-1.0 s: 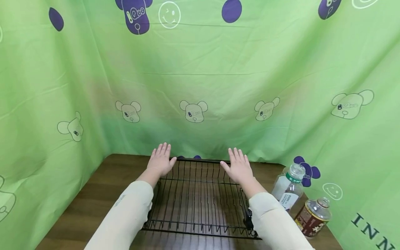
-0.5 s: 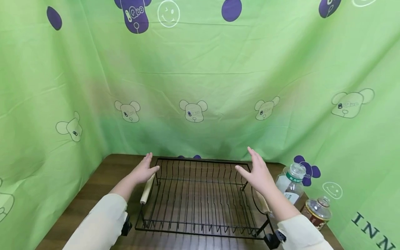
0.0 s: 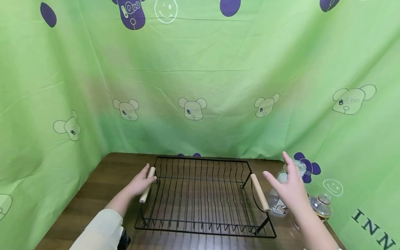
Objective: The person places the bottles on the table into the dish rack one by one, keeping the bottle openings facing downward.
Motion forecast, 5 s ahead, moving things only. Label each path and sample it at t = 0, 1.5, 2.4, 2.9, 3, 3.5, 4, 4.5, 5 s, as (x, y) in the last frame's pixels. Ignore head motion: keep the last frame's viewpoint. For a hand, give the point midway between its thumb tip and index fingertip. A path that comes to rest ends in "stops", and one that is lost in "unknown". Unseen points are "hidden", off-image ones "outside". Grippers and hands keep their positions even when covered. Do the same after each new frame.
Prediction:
small bottle with maroon label: (317, 212) (317, 212) (312, 215) (315, 214) (318, 212) (330, 197) (328, 182) (304, 174) (284, 172)
right hand: (285, 161) (340, 204) (331, 210) (334, 209) (337, 208) (353, 193) (349, 177) (323, 167) (301, 165)

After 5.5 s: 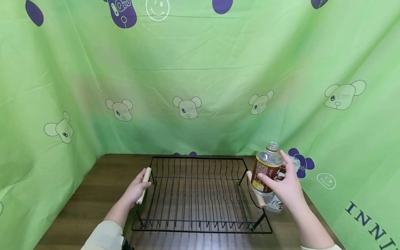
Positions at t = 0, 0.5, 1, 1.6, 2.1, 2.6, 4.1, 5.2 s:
small bottle with maroon label: (266, 170) (248, 169) (222, 167) (212, 168) (204, 171) (199, 172) (190, 162) (196, 157)
left hand: (159, 176) (159, 175) (159, 175) (161, 167) (186, 158) (198, 159) (187, 158) (194, 163)
right hand: (282, 162) (261, 160) (233, 159) (220, 160) (212, 164) (207, 169) (219, 160) (219, 150)

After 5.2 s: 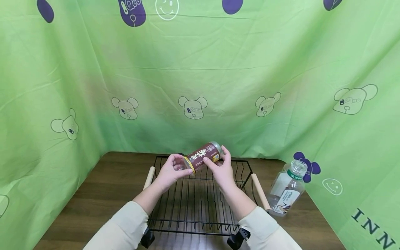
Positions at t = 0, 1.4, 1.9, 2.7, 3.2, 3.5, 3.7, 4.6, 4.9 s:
small bottle with maroon label: (201, 158) (203, 155) (194, 157) (182, 170) (181, 173) stops
left hand: (198, 163) (189, 160) (165, 169) (162, 171) stops
right hand: (225, 152) (223, 147) (210, 147) (195, 158) (193, 160) (193, 160) (193, 160) (194, 159) (199, 156)

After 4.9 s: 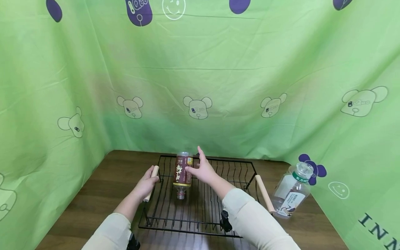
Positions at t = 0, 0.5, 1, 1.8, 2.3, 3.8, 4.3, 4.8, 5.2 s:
clear bottle with white label and green neck band: (292, 191) (292, 191) (292, 191) (292, 191) (292, 191) (292, 191) (289, 185) (286, 177) (280, 170)
right hand: (203, 156) (225, 148) (258, 152) (298, 167) (314, 180) (308, 189) (307, 182) (304, 172) (297, 165)

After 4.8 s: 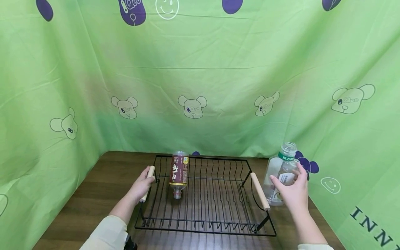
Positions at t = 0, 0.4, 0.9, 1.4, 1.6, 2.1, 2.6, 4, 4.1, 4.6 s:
clear bottle with white label and green neck band: (280, 174) (274, 167) (267, 157) (257, 151) (250, 150) (232, 156) (219, 161) (203, 182) stops
right hand: (297, 169) (291, 162) (281, 151) (269, 145) (261, 145) (242, 151) (229, 156) (208, 180) stops

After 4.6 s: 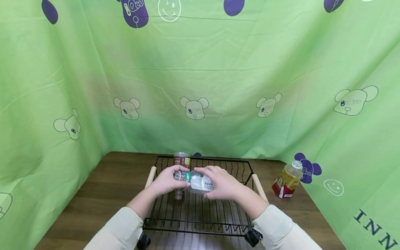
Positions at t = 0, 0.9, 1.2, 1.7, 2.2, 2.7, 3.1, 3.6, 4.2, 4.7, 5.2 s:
clear bottle with white label and green neck band: (205, 183) (200, 168) (199, 165) (201, 164) (205, 163) (208, 163) (210, 161) (215, 158) (215, 158) (212, 161) (207, 165)
left hand: (200, 178) (186, 169) (186, 168) (188, 170) (193, 173) (195, 174) (194, 174) (174, 167) (163, 171) stops
right hand: (210, 182) (234, 165) (239, 164) (237, 161) (241, 156) (240, 156) (241, 152) (246, 147) (243, 143) (235, 143) (226, 145)

